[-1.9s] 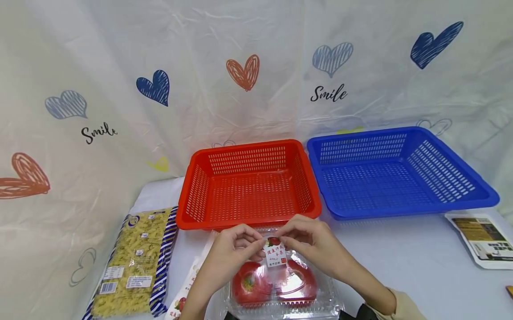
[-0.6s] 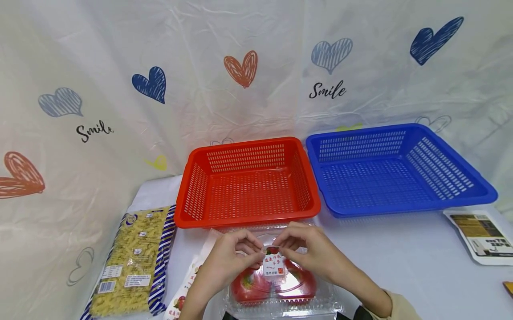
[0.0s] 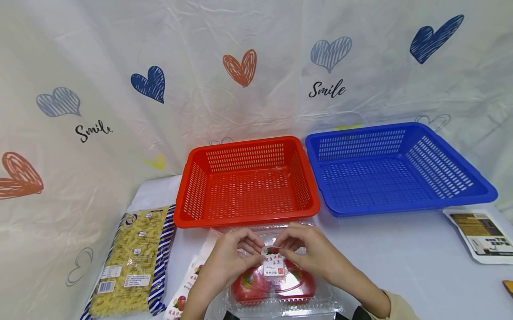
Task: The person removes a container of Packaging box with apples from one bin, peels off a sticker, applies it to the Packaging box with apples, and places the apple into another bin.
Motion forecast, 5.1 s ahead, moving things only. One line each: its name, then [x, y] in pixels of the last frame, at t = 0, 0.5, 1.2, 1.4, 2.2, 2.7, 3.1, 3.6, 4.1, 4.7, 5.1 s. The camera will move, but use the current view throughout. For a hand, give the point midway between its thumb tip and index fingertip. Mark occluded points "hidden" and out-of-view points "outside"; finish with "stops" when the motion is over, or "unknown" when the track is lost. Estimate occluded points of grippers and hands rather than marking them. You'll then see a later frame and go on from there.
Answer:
left hand: [271, 255] [272, 255] [271, 254] [272, 254] [273, 249] [271, 250] [270, 258] [275, 264] [275, 276] [273, 282] [239, 247]
right hand: [283, 252] [284, 252] [283, 253] [283, 252] [285, 249] [285, 247] [283, 255] [285, 259] [287, 275] [295, 280] [324, 240]

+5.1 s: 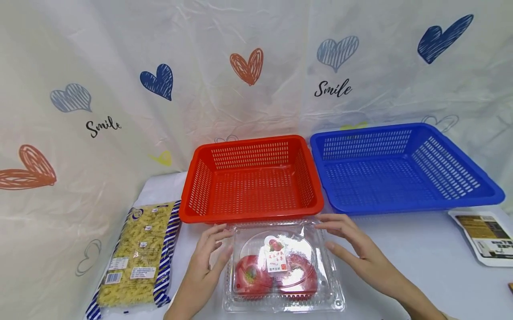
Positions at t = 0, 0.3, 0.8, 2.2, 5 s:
white fruit label sticker: [277, 254] [277, 254] [276, 254] [283, 264] hidden
left hand: [243, 243] [236, 241] [240, 245] [236, 245] [352, 194]
right hand: [327, 238] [336, 230] [328, 243] [339, 239] unknown

